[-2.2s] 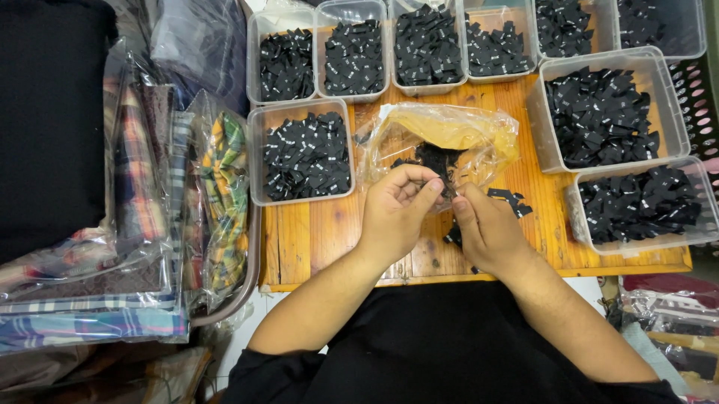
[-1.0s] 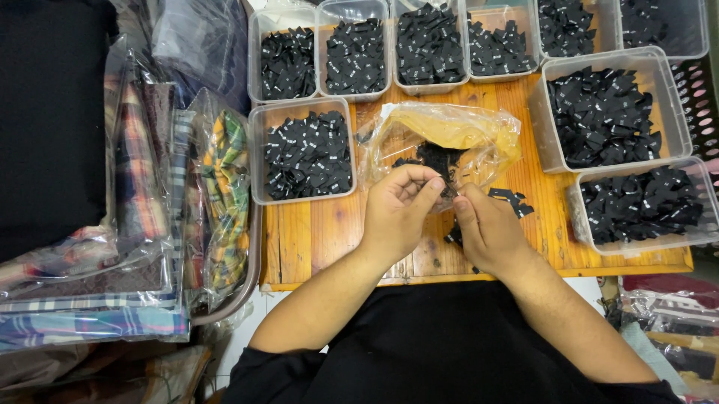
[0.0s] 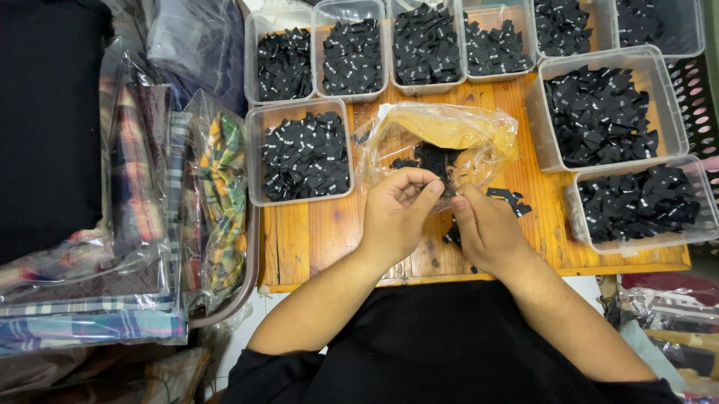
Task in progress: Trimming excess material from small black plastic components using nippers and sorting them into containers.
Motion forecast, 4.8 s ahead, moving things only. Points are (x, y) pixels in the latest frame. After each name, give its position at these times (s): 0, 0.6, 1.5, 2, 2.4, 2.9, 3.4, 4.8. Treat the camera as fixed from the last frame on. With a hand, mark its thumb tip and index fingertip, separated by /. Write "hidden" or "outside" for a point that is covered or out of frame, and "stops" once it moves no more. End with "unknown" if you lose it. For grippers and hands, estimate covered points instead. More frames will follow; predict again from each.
pink-handled thread nippers: (454, 193) (455, 194) (474, 190) (511, 193) (589, 200) (649, 203) (632, 213) (497, 192)
small black size tag: (445, 187) (447, 190) (446, 183) (470, 201) (537, 201) hidden hidden hidden
left hand: (438, 181)/(438, 177) (442, 184)/(442, 180) (439, 188)/(442, 180) (468, 211)/(469, 181) (453, 165)/(462, 168) (439, 157)/(444, 153) (423, 149)/(412, 164) (427, 173)/(408, 191)
right hand: (461, 198)/(454, 212) (460, 199)/(457, 213) (477, 193)/(465, 208) (482, 198)/(480, 198) (553, 192)/(559, 190) (625, 202)/(623, 201) (613, 208)/(604, 189) (499, 203)/(503, 194)

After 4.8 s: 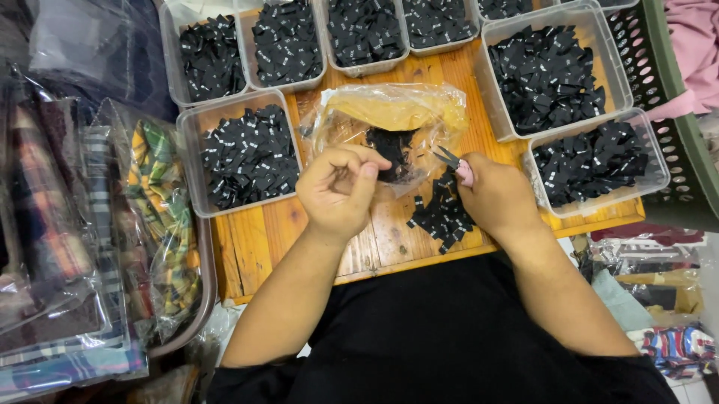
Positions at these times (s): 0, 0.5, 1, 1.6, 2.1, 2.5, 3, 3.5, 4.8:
pink-handled thread nippers: (458, 167) (458, 166) (474, 168) (459, 172) (456, 168) (453, 163) (455, 159) (431, 168) (423, 174)
small black size tag: hidden hidden hidden (424, 176) (410, 167) (406, 166) (415, 167) (404, 158) (407, 166)
left hand: (375, 161)/(358, 182) (400, 166)/(384, 178) (388, 155)/(389, 138) (425, 185)/(418, 157) (402, 166)/(400, 159) (409, 170)/(409, 153) (405, 164)/(408, 160) (397, 161)/(402, 153) (400, 166)/(405, 166)
right hand: (461, 178)/(465, 168) (460, 180)/(467, 169) (465, 180)/(470, 171) (434, 177)/(432, 174) (424, 173)/(424, 164) (421, 169)/(420, 163) (425, 165)/(422, 162) (440, 172)/(425, 196) (430, 177)/(427, 195)

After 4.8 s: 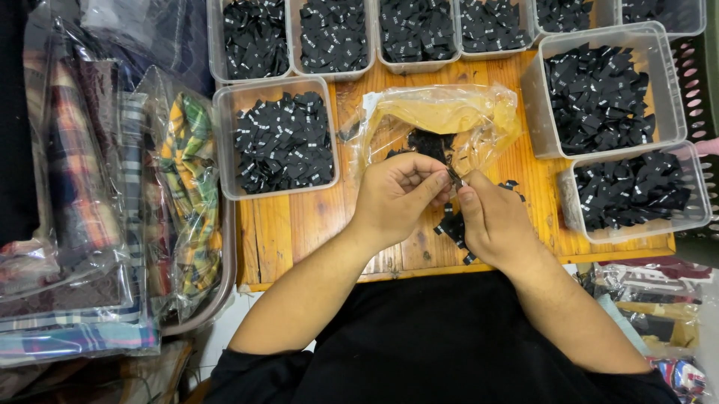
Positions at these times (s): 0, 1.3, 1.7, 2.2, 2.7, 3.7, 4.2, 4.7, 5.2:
pink-handled thread nippers: (461, 183) (461, 177) (491, 171) (489, 175) (498, 180) (495, 180) (458, 176) stops
small black size tag: (452, 174) (452, 174) (451, 173) (437, 163) (445, 167) (456, 172) (443, 163) stops
left hand: (445, 173)/(449, 173) (443, 174)/(447, 175) (447, 173)/(447, 166) (439, 169)/(445, 152) (441, 165)/(435, 152) (450, 170)/(453, 164) (435, 164)/(440, 163) stops
right hand: (470, 187)/(460, 204) (467, 180)/(463, 201) (500, 176)/(478, 197) (487, 178)/(472, 192) (468, 173)/(469, 164) (459, 175)/(462, 172) (465, 183)/(449, 194) (457, 184)/(444, 193) (458, 182)/(446, 191)

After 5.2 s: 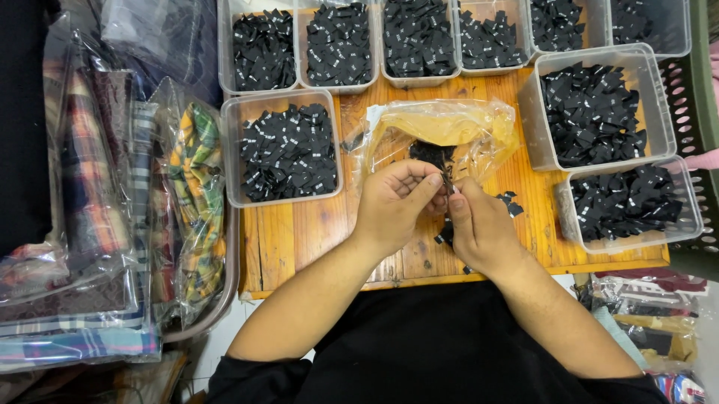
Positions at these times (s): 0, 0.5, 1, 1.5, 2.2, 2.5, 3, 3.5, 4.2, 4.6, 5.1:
pink-handled thread nippers: (453, 187) (453, 187) (451, 187) (450, 188) (448, 191) (479, 183) (497, 186) (595, 198) (531, 191) (541, 200) (506, 222)
small black size tag: (445, 177) (445, 178) (443, 177) (444, 177) (439, 182) (444, 176) (458, 185) (547, 182) (481, 198) (403, 180) hidden
left hand: (439, 176)/(444, 177) (439, 178)/(442, 178) (439, 177)/(442, 178) (438, 177)/(440, 179) (431, 179)/(435, 182) (438, 179)/(442, 177) (448, 188)/(458, 177) (444, 191)/(444, 185) (470, 213)/(467, 193) (403, 206)/(400, 189) (308, 170)/(300, 170)
right hand: (458, 193)/(446, 201) (458, 194)/(449, 206) (458, 194)/(449, 207) (455, 193)/(448, 206) (455, 194)/(448, 212) (472, 188)/(460, 195) (462, 183)/(463, 182) (565, 182)/(567, 194) (495, 193)/(494, 204) (505, 199)/(506, 186) (488, 224)/(492, 212)

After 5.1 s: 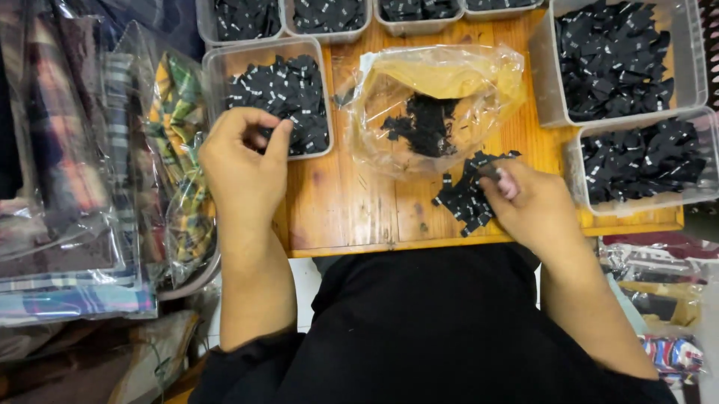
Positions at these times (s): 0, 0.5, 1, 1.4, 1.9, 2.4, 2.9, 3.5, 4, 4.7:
pink-handled thread nippers: (502, 181) (456, 195) (516, 168) (505, 145) (503, 149) (650, 44) (619, 44) (511, 127) (490, 129) (463, 152)
small black size tag: hidden hidden (465, 165) (454, 142) (462, 138) hidden hidden hidden hidden hidden
left hand: (285, 124)/(275, 123) (331, 106)/(340, 86) (445, 125)/(456, 145) (463, 147)/(467, 129) (461, 140)/(469, 129) (444, 132)/(449, 119) (447, 137)/(452, 124) (437, 138)/(433, 105) (445, 134)/(444, 114) (441, 135)/(445, 134)
right hand: (483, 183)/(487, 170) (458, 196)/(451, 180) (472, 171)/(477, 162) (462, 149)/(466, 137) (463, 152)/(469, 135) (637, 55)/(636, 55) (621, 60)/(623, 58) (478, 133)/(473, 122) (449, 137)/(450, 129) (476, 153)/(453, 173)

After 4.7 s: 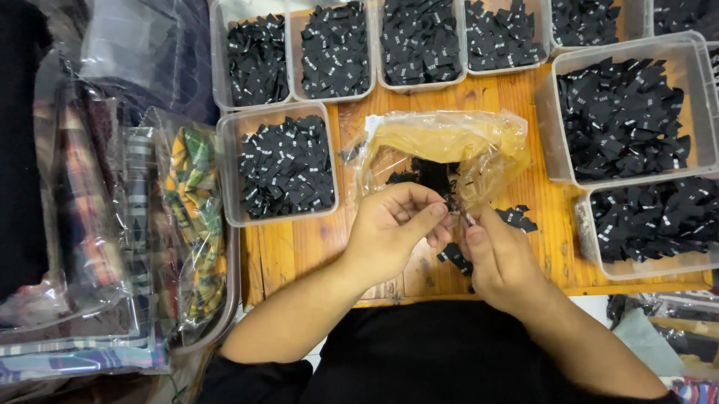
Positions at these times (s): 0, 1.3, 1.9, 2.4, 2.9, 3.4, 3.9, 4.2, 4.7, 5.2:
pink-handled thread nippers: (467, 219) (461, 223) (460, 224) (459, 224) (457, 223) (455, 220) (452, 216) (481, 208) (504, 223) (495, 226)
left hand: (444, 206)/(448, 204) (448, 214)/(449, 212) (446, 214)/(448, 212) (444, 212)/(446, 211) (443, 212)/(445, 212) (439, 210)/(442, 212) (432, 207)/(435, 210) (443, 211)/(448, 205) (451, 227)/(455, 186) (447, 225)/(450, 182)
right hand: (479, 223)/(458, 237) (470, 227)/(453, 238) (467, 224)/(448, 235) (465, 222)/(447, 238) (466, 224)/(450, 239) (464, 223)/(456, 244) (457, 210)/(459, 249) (496, 210)/(476, 239) (464, 221)/(466, 207) (460, 231)/(460, 228)

